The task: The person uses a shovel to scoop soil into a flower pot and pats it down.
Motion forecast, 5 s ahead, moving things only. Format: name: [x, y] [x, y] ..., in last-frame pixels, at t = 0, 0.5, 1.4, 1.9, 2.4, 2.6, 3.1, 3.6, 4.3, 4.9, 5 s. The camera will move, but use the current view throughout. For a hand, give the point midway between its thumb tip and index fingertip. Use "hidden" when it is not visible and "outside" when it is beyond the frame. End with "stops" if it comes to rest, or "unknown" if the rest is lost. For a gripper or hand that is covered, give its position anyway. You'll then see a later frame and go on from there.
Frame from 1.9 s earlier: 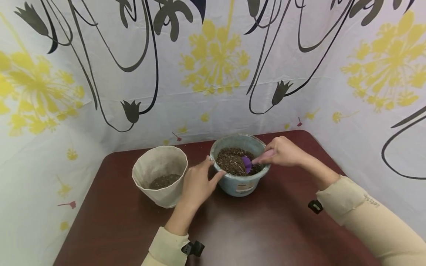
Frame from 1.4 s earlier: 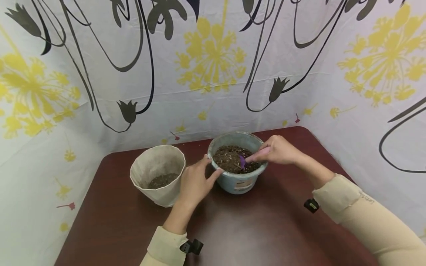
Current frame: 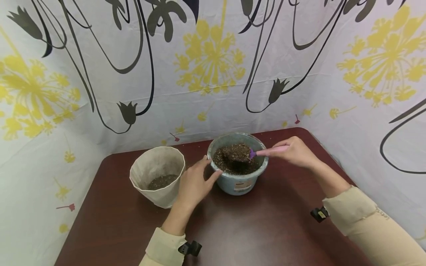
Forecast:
purple trowel with pink handle: [256, 154] [257, 154] [253, 145] [242, 143] [225, 145] [218, 145] [193, 149] [178, 155] [192, 147] [222, 140] [225, 141]
left hand: [220, 165] [220, 165] [200, 162] [184, 165] [169, 170] [162, 172] [149, 180] [148, 182] [154, 179] [179, 167] [182, 166]
right hand: [268, 152] [267, 153] [263, 144] [253, 141] [237, 142] [231, 144] [205, 148] [194, 156] [207, 147] [238, 141] [242, 142]

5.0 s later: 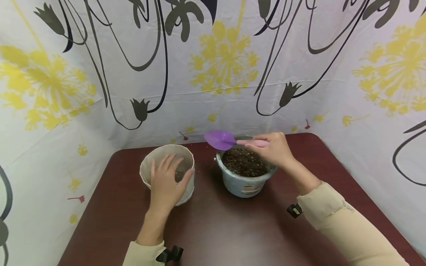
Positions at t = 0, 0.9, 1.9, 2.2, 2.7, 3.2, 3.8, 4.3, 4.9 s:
purple trowel with pink handle: [236, 142] [255, 156] [263, 148] [265, 150] [267, 160] [263, 164] [260, 164] [259, 164] [256, 162]
left hand: [193, 165] [232, 163] stops
right hand: [253, 143] [270, 160] [277, 150] [276, 153] [279, 161] [277, 163] [269, 165] [266, 165] [264, 164]

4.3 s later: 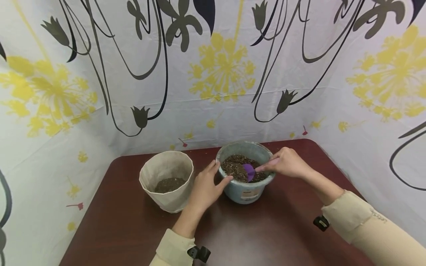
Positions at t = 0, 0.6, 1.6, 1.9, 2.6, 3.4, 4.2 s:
purple trowel with pink handle: [257, 169] [254, 167] [262, 161] [262, 161] [261, 156] [241, 151] [212, 155]
left hand: [230, 169] [229, 168] [230, 169] [230, 170] [215, 166] [187, 171] [163, 179]
right hand: [264, 170] [262, 169] [272, 160] [273, 160] [272, 155] [254, 153] [230, 156]

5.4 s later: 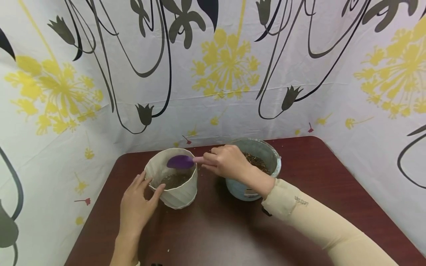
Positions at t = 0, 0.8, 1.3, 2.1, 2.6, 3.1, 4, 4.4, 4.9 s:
purple trowel with pink handle: [194, 160] [223, 148] [245, 147] [255, 156] [259, 161] [270, 149] [266, 164] [263, 165] [260, 165]
left hand: [161, 181] [182, 171] [205, 167] [232, 168] stops
right hand: [210, 164] [237, 151] [259, 150] [269, 157] [270, 163] [283, 153] [277, 163] [273, 163] [273, 164]

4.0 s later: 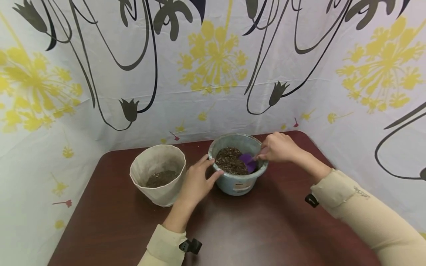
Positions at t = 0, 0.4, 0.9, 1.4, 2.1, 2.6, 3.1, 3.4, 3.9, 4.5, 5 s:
purple trowel with pink handle: [254, 159] [252, 160] [249, 160] [248, 162] [251, 154] [253, 155] [255, 151] [255, 148] [252, 146] [241, 145] [228, 144]
right hand: [265, 158] [262, 158] [261, 159] [260, 161] [261, 153] [265, 153] [266, 150] [266, 146] [263, 144] [251, 143] [239, 142]

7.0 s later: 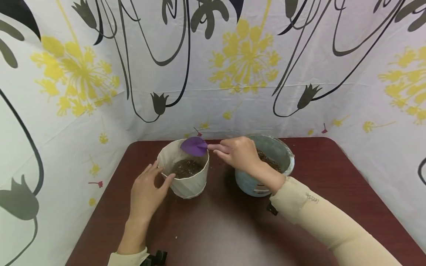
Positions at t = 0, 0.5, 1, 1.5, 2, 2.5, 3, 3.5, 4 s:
purple trowel with pink handle: [208, 147] [226, 142] [250, 141] [270, 146] [270, 155] [278, 161] [274, 146] [284, 145] [280, 157]
left hand: [172, 172] [183, 166] [208, 161] [234, 161] [244, 165] stops
right hand: [222, 151] [240, 144] [265, 144] [283, 146] [290, 159] [290, 164] [289, 149] [298, 151] [292, 161]

